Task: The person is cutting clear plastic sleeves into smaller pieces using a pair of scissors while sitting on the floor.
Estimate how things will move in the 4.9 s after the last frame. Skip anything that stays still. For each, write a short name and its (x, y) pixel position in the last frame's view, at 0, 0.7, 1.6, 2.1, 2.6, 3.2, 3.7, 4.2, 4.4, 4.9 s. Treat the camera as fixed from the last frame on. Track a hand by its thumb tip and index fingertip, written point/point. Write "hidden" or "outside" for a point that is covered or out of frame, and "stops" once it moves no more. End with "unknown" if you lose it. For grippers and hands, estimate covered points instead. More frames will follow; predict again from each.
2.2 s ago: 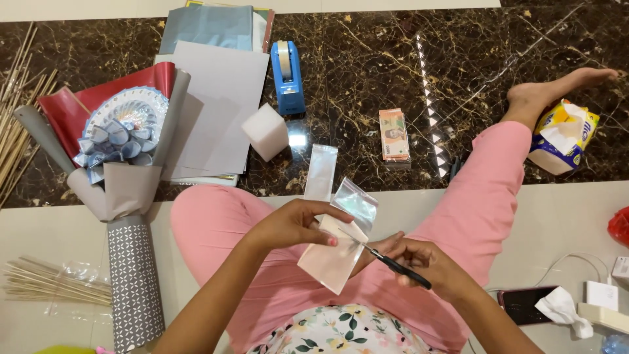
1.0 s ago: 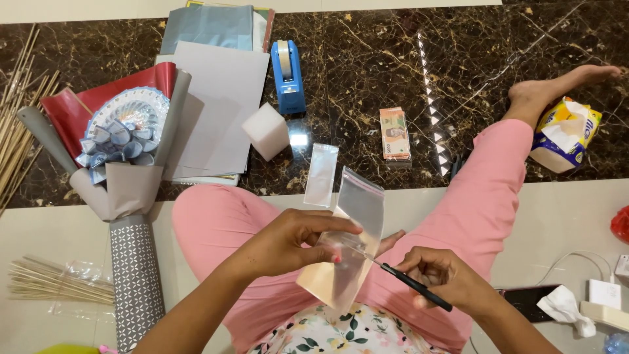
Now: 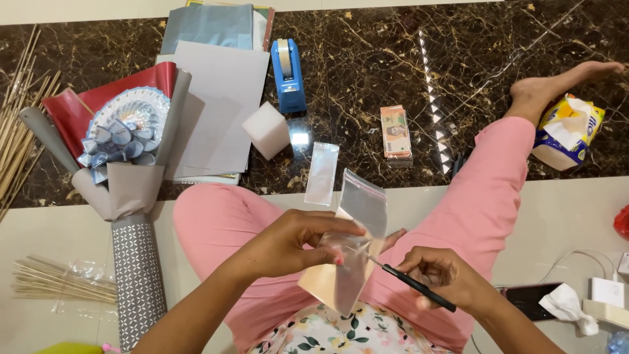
left hand: (343, 256)/(364, 231) (342, 254)/(362, 233) (344, 259)/(364, 235) (342, 260)/(362, 236) (344, 257)/(364, 235) (346, 264)/(367, 238) (346, 264)/(368, 239) (348, 265)/(371, 243) (346, 264)/(368, 237) (346, 271)/(367, 242)

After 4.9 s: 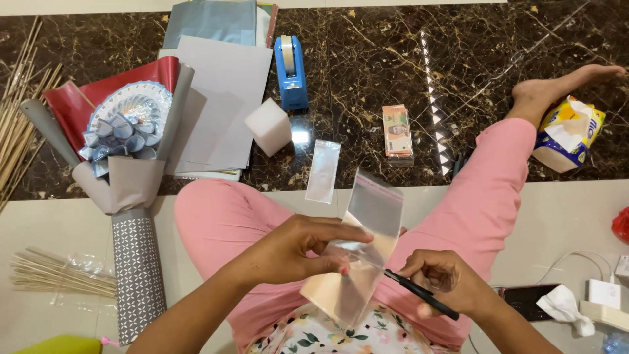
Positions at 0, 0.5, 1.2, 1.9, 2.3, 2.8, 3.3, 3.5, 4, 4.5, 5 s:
black-handled scissors: (403, 281) (400, 283) (399, 283) (397, 286) (395, 284) (396, 288) (393, 288) (391, 288) (390, 291) (387, 293) (385, 293)
clear plastic sleeve: (360, 252) (365, 257) (366, 257) (366, 261) (369, 266) (370, 271) (371, 274) (370, 275) (370, 278) stops
left hand: (349, 267)/(371, 239) (355, 269)/(377, 247) (356, 270)/(378, 246) (359, 277)/(380, 250) (358, 280)/(380, 249) (358, 283)/(380, 252) (357, 288)/(379, 254) (355, 290)/(377, 257) (354, 292)/(377, 260) (354, 297)/(377, 266) (357, 296)/(379, 267)
right hand: (421, 310)/(404, 281) (415, 311)/(403, 284) (412, 312)/(401, 284) (409, 315)/(400, 286) (413, 310)/(399, 284) (411, 317)/(401, 288) (412, 315)/(380, 272) (412, 314)/(377, 270) (411, 317)/(382, 277) (402, 319)/(379, 273) (402, 321)/(368, 262)

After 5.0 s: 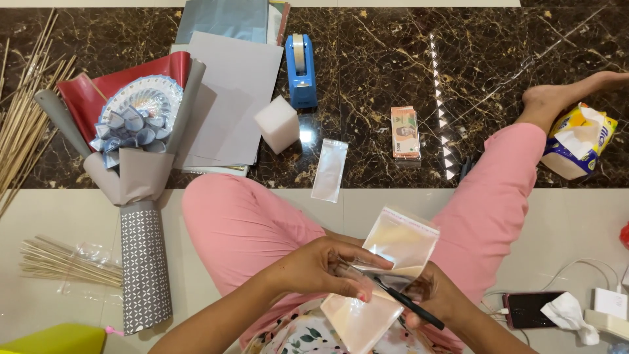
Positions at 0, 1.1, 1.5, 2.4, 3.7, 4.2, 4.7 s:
black-handled scissors: (392, 292) (389, 290) (387, 288) (382, 187) (387, 181) stops
clear plastic sleeve: (381, 279) (382, 279) (385, 278) (362, 182) (355, 128) (349, 120) (342, 122)
short clear plastic piece with adhesive flap: hidden hidden hidden hidden (387, 132) (375, 116) (374, 121)
left hand: (366, 294)/(388, 266) (369, 298)/(391, 266) (370, 302)/(394, 266) (366, 192)/(366, 154) (353, 115)/(346, 101) (343, 110)/(344, 102) (325, 136)/(322, 132)
right hand: (410, 320)/(375, 262) (401, 318)/(381, 278) (401, 313)/(378, 255) (388, 189)/(390, 188) (395, 139)/(399, 134) (384, 123)/(388, 114) (385, 125)/(387, 126)

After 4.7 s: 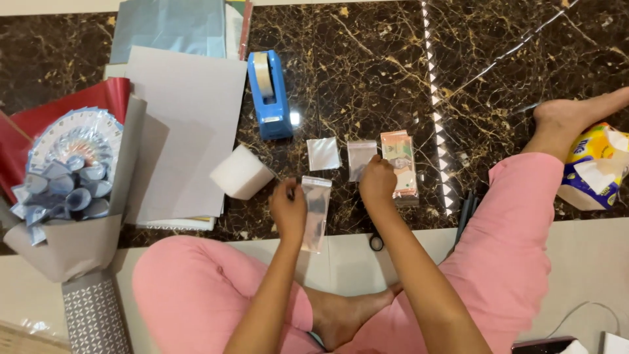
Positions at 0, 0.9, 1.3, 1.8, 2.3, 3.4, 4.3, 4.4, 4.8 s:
clear plastic sleeve: (314, 213) (310, 212) (312, 208) (316, 238) (324, 235) (338, 226) (354, 220) (360, 215) (353, 213)
left hand: (302, 189)/(297, 184) (302, 234)/(288, 213) (299, 230)/(292, 214) (291, 214)/(300, 215) (317, 225)/(320, 215) (330, 227)/(335, 225) (322, 241)/(322, 228) (322, 227)/(326, 227) (335, 228)/(335, 233)
right hand: (374, 163)/(376, 165) (312, 231)/(331, 216) (313, 221)/(323, 216) (322, 243)/(323, 232) (318, 262)/(343, 243) (339, 239)/(355, 216) (382, 227)/(387, 224) (388, 225)/(392, 225) (376, 226)/(380, 225)

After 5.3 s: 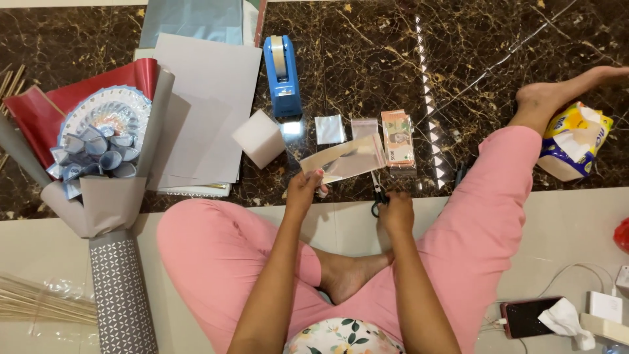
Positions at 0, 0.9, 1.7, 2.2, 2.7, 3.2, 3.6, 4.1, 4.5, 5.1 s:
clear plastic sleeve: (342, 159) (349, 173) (336, 176) (332, 173) (334, 172) (338, 180) (349, 189) (346, 191) (344, 180) (336, 167)
left hand: (321, 171)/(324, 177) (326, 179)/(324, 175) (306, 178)/(306, 156) (304, 176)/(301, 158) (309, 179)/(314, 163) (309, 175)/(310, 166) (316, 184)/(317, 175) (314, 185)/(314, 178) (313, 179)/(317, 174) (301, 174)/(307, 171)
right hand: (379, 205)/(387, 197) (367, 180)/(384, 153) (360, 182)/(369, 160) (363, 183)/(355, 165) (363, 184)/(352, 168) (365, 181)/(369, 165) (379, 190)/(380, 179) (372, 193)/(373, 185) (377, 181)/(374, 185) (370, 204)/(377, 202)

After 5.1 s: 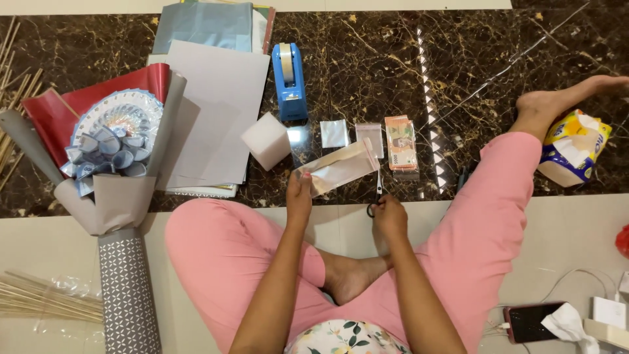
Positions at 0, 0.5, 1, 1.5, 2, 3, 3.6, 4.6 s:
black-handled scissors: (377, 198) (359, 216) (342, 233) (346, 217) (353, 215) (356, 213) (353, 212) (350, 212)
clear plastic sleeve: (339, 168) (336, 171) (335, 167) (347, 177) stops
left hand: (305, 174)/(311, 172) (306, 174)/(310, 172) (300, 175)/(306, 176) (315, 179)/(319, 176) stops
right hand: (372, 206)/(379, 203) (361, 221)/(369, 214) (351, 232)/(344, 228) (346, 225)/(342, 213) (349, 223)/(344, 211) (350, 224)/(344, 211) (345, 225)/(344, 212) (343, 223)/(344, 210)

